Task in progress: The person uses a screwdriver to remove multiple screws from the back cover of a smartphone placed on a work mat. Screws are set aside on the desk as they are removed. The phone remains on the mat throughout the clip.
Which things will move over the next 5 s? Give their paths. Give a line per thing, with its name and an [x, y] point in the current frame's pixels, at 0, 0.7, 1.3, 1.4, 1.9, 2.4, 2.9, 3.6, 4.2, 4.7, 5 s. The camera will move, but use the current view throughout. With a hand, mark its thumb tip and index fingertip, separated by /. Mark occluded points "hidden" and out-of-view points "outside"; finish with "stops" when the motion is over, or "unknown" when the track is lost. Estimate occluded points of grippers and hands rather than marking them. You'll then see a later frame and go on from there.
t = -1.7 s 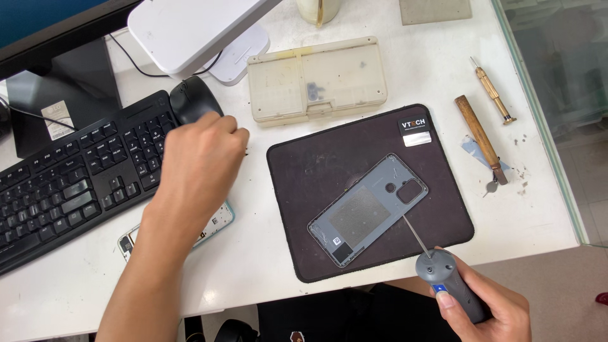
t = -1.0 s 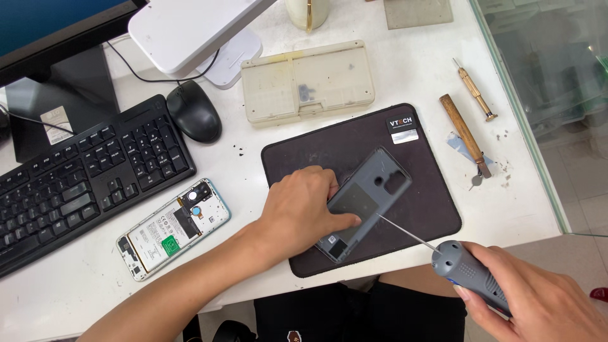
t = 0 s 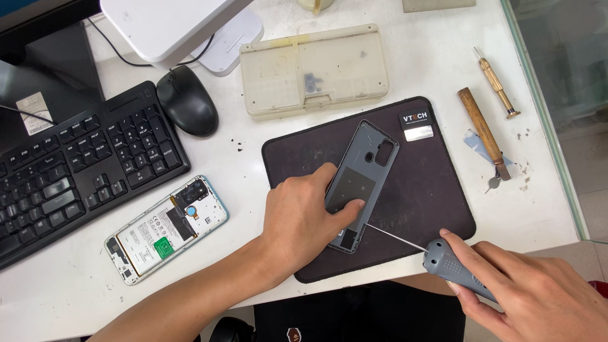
right hand: [466, 293]/[448, 239] [466, 297]/[446, 243] [464, 295]/[446, 242] [464, 296]/[445, 243] [465, 298]/[444, 246] [464, 300]/[445, 247] stops

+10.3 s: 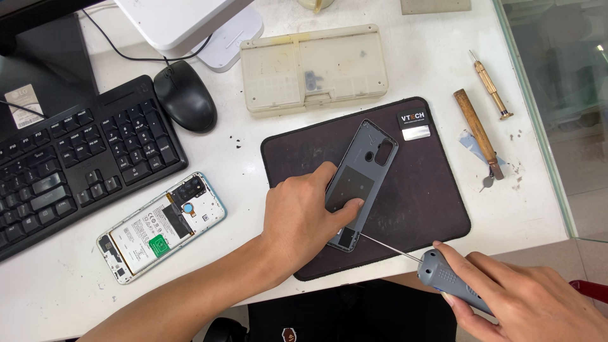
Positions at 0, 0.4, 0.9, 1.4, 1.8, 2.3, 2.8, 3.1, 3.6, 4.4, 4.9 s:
gray electric screwdriver: [447, 274] [448, 275] [448, 275] [449, 273] [448, 274] [447, 276] [446, 276] [447, 275] [446, 275] [447, 278] [469, 277]
left hand: [356, 205]/[332, 200] [356, 205]/[334, 199] [355, 205]/[333, 199] [355, 205]/[333, 201] [355, 205]/[333, 199] [355, 205]/[333, 199] [355, 205]/[333, 199] [355, 205]/[333, 199] [355, 204]/[333, 198] [359, 204]/[336, 189] [364, 243]/[370, 231]
right hand: [461, 305]/[444, 250] [461, 307]/[443, 251] [460, 307]/[442, 250] [461, 305]/[443, 249] [461, 306]/[442, 251] [459, 306]/[442, 251] [460, 308]/[442, 253] [460, 306]/[443, 251] [459, 307]/[442, 251] [454, 308]/[439, 255] [474, 297]/[465, 252]

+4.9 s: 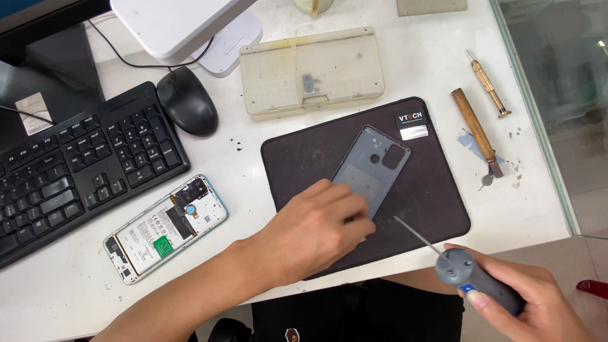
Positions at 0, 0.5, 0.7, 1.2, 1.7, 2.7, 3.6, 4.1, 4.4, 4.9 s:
gray electric screwdriver: [469, 276] [481, 276] [479, 277] [478, 276] [481, 272] [454, 269] [449, 269] stops
left hand: [359, 242]/[365, 230] [362, 234]/[356, 233] [368, 232]/[365, 227] [306, 180]/[299, 176] [323, 191]/[297, 164] [362, 208]/[344, 199] stops
right hand: [474, 297]/[465, 252] [479, 295]/[469, 253] [479, 295]/[467, 254] [480, 294]/[466, 253] [484, 289]/[473, 244] [465, 294]/[447, 239] [456, 298]/[437, 241] stops

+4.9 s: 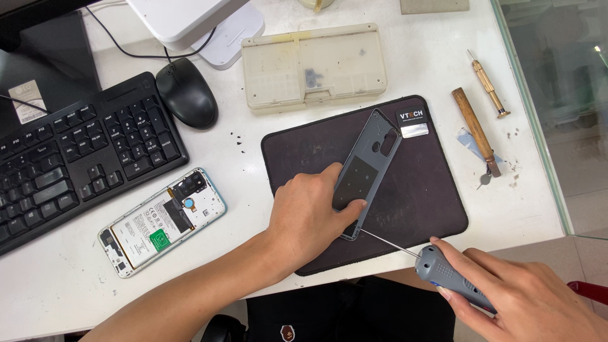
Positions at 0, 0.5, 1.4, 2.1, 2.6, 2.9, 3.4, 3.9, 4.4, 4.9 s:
right hand: [450, 299]/[433, 241] [451, 300]/[435, 242] [449, 300]/[436, 245] [452, 301]/[438, 247] [451, 303]/[437, 249] [449, 305]/[434, 250] [451, 308]/[439, 252] stops

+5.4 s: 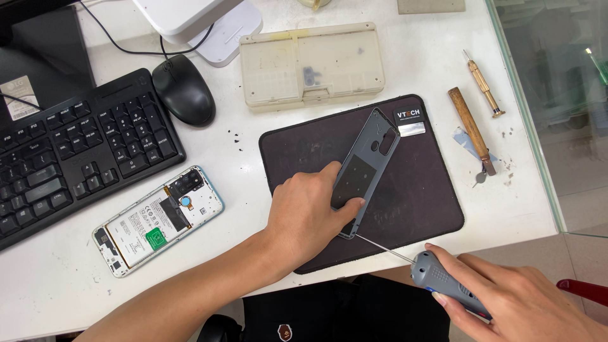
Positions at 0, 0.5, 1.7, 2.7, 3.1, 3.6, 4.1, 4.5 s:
gray phone back cover: [362, 174] [364, 174] [379, 169] [391, 172] [391, 172] [391, 172] [398, 171] [413, 168]
gray electric screwdriver: [441, 276] [441, 273] [464, 277] [422, 297] [436, 291] [452, 283] [472, 276] [485, 262]
left hand: [358, 205]/[339, 198] [359, 205]/[340, 198] [366, 190]/[340, 146] [322, 135]/[337, 136] [240, 160]/[250, 131] [229, 163]/[244, 133] [392, 210]/[351, 178] [394, 216]/[388, 173]
right hand: [447, 306]/[435, 251] [448, 304]/[435, 248] [470, 298]/[460, 248] [444, 294]/[389, 275] [455, 296]/[412, 269] [468, 288]/[431, 261] [470, 297]/[468, 247] [489, 284]/[484, 228]

